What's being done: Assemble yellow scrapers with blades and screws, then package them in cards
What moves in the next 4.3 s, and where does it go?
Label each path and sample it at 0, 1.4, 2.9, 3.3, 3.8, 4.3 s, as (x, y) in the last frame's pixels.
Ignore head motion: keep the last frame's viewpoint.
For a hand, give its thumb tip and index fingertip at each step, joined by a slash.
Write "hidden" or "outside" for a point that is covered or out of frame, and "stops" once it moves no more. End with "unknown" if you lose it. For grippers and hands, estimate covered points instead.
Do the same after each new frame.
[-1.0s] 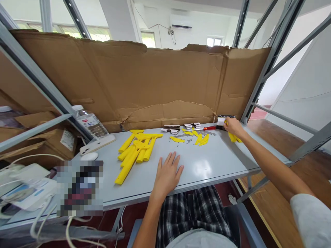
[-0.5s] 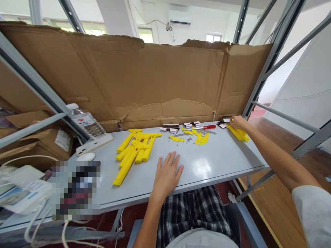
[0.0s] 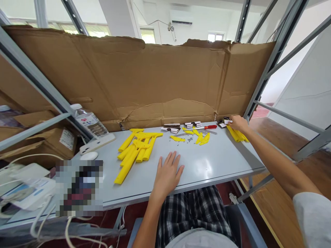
yellow scraper handle: (130, 162) (136, 156) (183, 138) (179, 139) stops
left hand: (181, 166)/(180, 156) (149, 143)/(145, 140) (181, 129)/(176, 126) (180, 127)/(176, 127) (184, 132)/(181, 132) (185, 132)/(182, 131)

